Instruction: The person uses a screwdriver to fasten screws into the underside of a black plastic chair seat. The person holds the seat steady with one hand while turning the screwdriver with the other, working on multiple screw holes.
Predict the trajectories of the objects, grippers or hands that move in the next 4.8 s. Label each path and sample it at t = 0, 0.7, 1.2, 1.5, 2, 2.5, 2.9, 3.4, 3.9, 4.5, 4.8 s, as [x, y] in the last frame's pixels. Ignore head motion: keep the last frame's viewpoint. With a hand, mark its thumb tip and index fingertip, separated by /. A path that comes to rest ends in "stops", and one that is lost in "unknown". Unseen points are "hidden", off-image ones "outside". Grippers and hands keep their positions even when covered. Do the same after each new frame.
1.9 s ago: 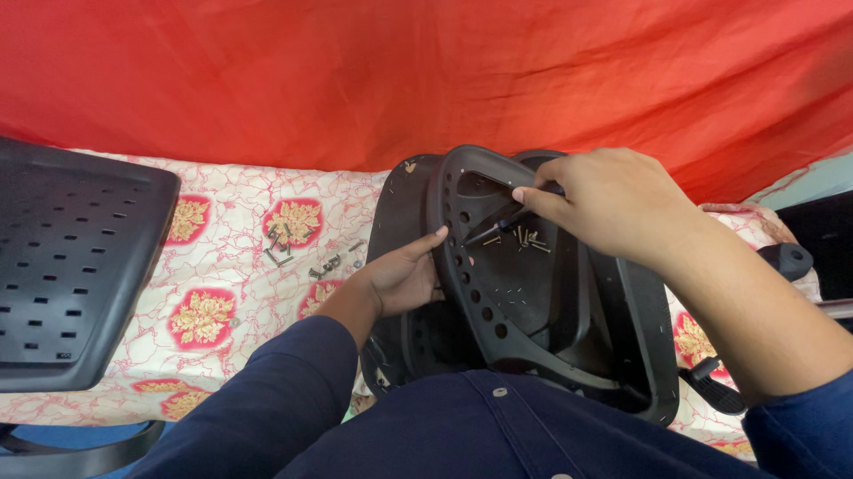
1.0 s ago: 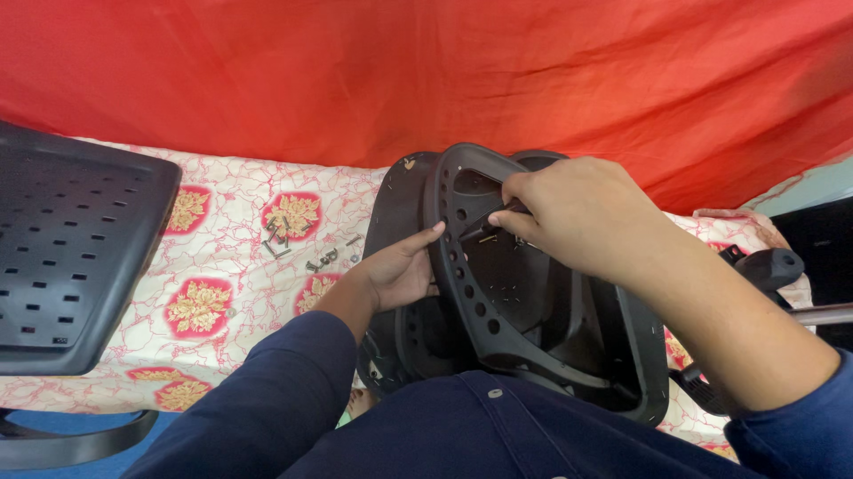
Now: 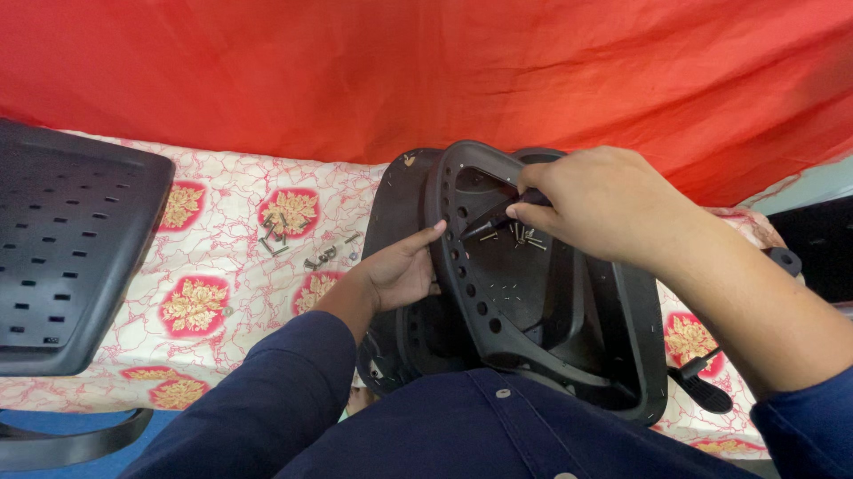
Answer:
black-handled screwdriver: [507, 214] [509, 216] [510, 208] [507, 222] [512, 222] [518, 205] [509, 209] [505, 222] [513, 220] [490, 216] [481, 222]
right hand: [513, 216]/[533, 193] [510, 197]/[536, 192] [518, 206]/[542, 186] [510, 215]/[533, 202] [516, 201]/[546, 211] [531, 218]/[537, 183] [522, 207]/[543, 194] [507, 208]/[543, 211] [528, 199]/[558, 209] [498, 221]/[519, 199] [488, 216]/[511, 202]

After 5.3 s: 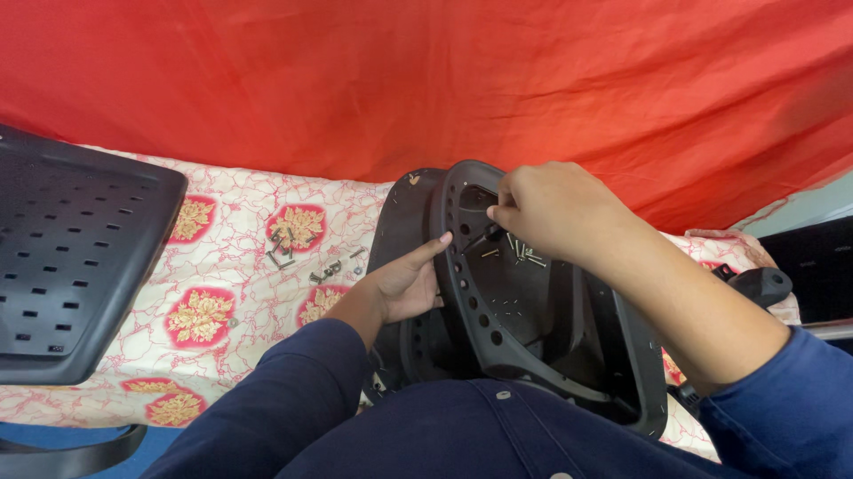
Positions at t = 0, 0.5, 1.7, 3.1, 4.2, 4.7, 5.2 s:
black-handled screwdriver: [492, 230] [542, 265] [553, 282] [546, 260] [552, 287] [540, 292] [548, 287]
black plastic loop armrest with holes: [460, 281] [461, 281] [444, 278] [446, 273] [448, 274] [447, 276] [445, 266]
small metal screw: hidden hidden hidden [493, 241] [483, 261] [468, 265] [476, 251]
left hand: [449, 234]/[474, 248] [448, 238]/[474, 255] [442, 241]/[446, 252] [445, 239]/[448, 249] [445, 240]/[449, 248] [450, 265]/[451, 249] [441, 252]/[446, 248]
right hand: [496, 216]/[514, 220] [552, 259]/[554, 257] [571, 289]/[568, 278] [572, 268]/[568, 259] [598, 276]/[573, 294] [588, 278]/[561, 300] [596, 286]/[584, 312]

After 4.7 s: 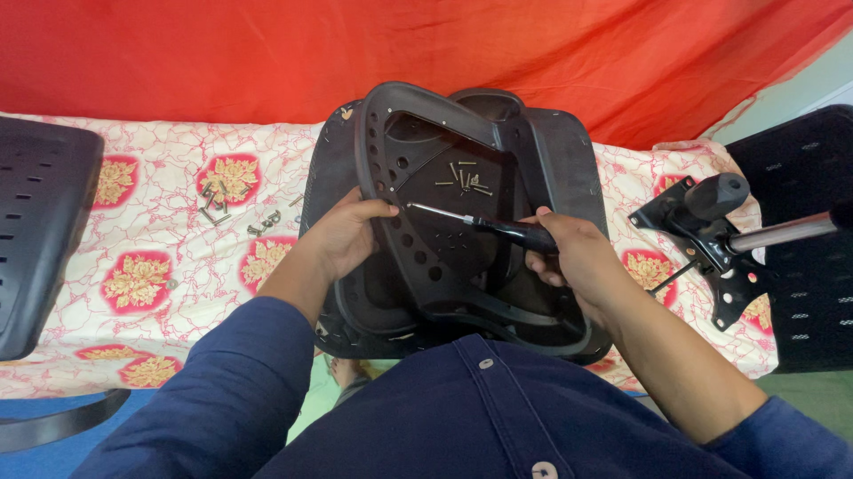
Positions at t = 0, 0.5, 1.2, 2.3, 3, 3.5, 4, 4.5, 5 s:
black-handled screwdriver: [493, 226] [503, 220] [490, 219] [511, 227] [516, 240] [514, 243] [513, 238] [532, 212] [512, 221]
black plastic loop armrest with holes: [392, 220] [387, 208] [380, 215] [401, 173] [398, 174] [400, 175] [400, 178] stops
small metal screw: [411, 205] [421, 188] [410, 192] [430, 203] [434, 225] [440, 228] [433, 226] [470, 201] [445, 209]
left hand: [392, 207]/[394, 188] [379, 193]/[386, 188] [406, 242]/[376, 187] [407, 188]/[410, 184] [424, 223]/[397, 183] [435, 230]/[394, 183] [428, 229]/[392, 186] [419, 224]/[397, 188] [412, 222]/[386, 185]
right hand: [543, 205]/[516, 233] [554, 213]/[541, 243] [539, 213]/[524, 239] [564, 217]/[560, 247] [569, 225]/[570, 261] [559, 227]/[564, 267] [562, 223]/[566, 258] [570, 205]/[560, 214] [518, 217]/[526, 207]

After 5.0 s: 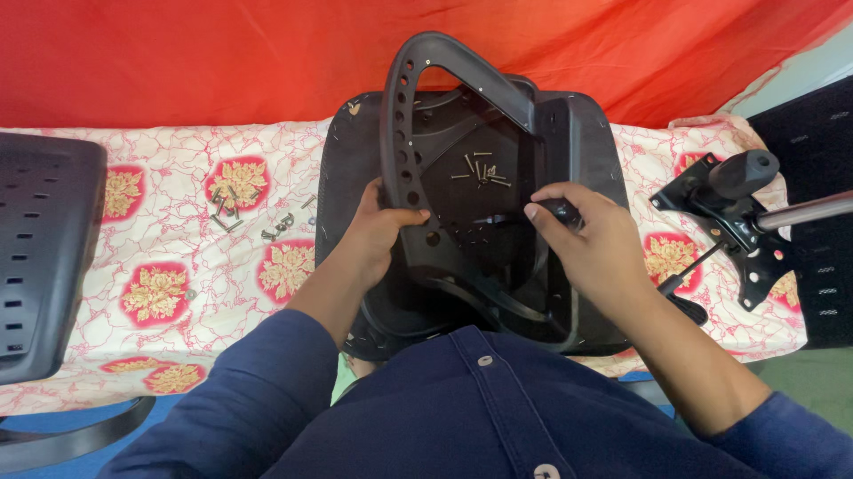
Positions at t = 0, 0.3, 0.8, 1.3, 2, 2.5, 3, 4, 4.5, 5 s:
black-handled screwdriver: [526, 216] [503, 205] [530, 214] [536, 207] [527, 224] [525, 221] [522, 219] [530, 254] stops
small metal screw: [456, 205] [439, 212] [443, 212] [447, 212] [442, 232] [443, 230] [439, 218] [443, 232] stops
left hand: [423, 218]/[395, 181] [421, 216]/[398, 180] [423, 216]/[401, 182] [425, 219]/[400, 183] [428, 229]/[398, 183] [433, 235]/[396, 184] [432, 239]/[392, 184] [432, 227]/[410, 187] [440, 227]/[408, 191] [439, 233]/[401, 191]
right hand: [534, 212]/[541, 200] [511, 203]/[521, 189] [535, 206]/[548, 195] [595, 195]/[581, 193] [578, 200]/[565, 212] [573, 196]/[561, 209] [573, 205]/[559, 209] [576, 273]/[563, 252] [567, 274]/[558, 253] [564, 274]/[554, 253]

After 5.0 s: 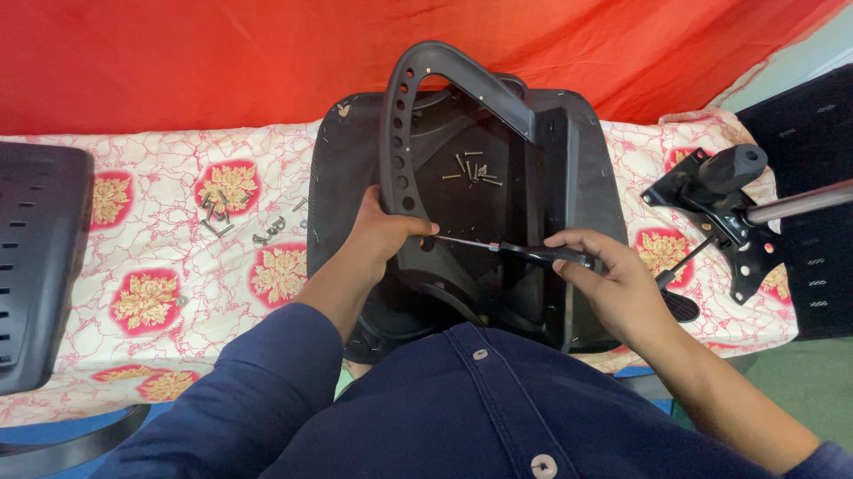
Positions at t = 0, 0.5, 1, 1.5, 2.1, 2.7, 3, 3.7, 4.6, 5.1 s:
black-handled screwdriver: [517, 250] [525, 238] [516, 236] [516, 232] [514, 230] [528, 233] [527, 236] [522, 233] [507, 230] [499, 200]
left hand: [432, 230]/[393, 190] [433, 230]/[397, 191] [433, 230]/[396, 191] [435, 228]/[398, 190] [437, 229]/[395, 186] [435, 218]/[401, 189] [438, 230]/[401, 190] [430, 220]/[405, 188] [432, 229]/[410, 191] [429, 226]/[415, 188]
right hand: [557, 269]/[548, 248] [567, 253]/[562, 225] [555, 247]/[549, 220] [554, 238]/[552, 211] [546, 235]/[542, 210] [568, 240]/[565, 221] [569, 241]/[565, 222] [564, 237]/[560, 219] [534, 235]/[536, 210] [504, 164]/[506, 162]

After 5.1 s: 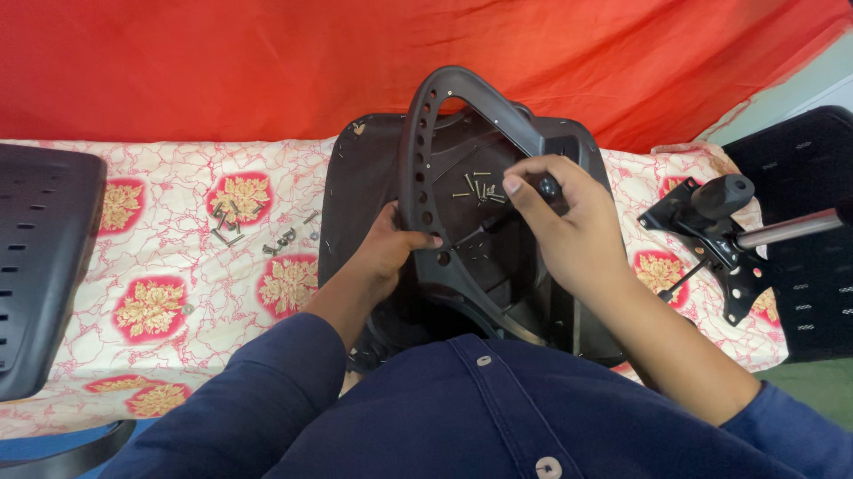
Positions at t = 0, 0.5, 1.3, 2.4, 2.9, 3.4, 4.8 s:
black-handled screwdriver: [507, 217] [482, 209] [463, 207] [461, 210] [446, 214] [447, 223] [460, 227]
black plastic loop armrest with holes: [417, 196] [414, 199] [403, 205] [402, 200] [390, 201] [392, 202] [401, 201]
small metal screw: [452, 249] [447, 246] [435, 249] [430, 249] [414, 252] [415, 254] [426, 253]
left hand: [435, 243]/[421, 206] [432, 241]/[418, 206] [422, 246]/[408, 208] [420, 239]/[411, 206] [407, 240]/[399, 207] [408, 243]/[400, 207] [421, 240]/[413, 220]
right hand: [512, 183]/[513, 181] [516, 168]/[474, 173] [486, 169]/[453, 186] [450, 184]/[456, 184] [453, 226]/[461, 188] [451, 239]/[464, 183] [465, 243]/[485, 210]

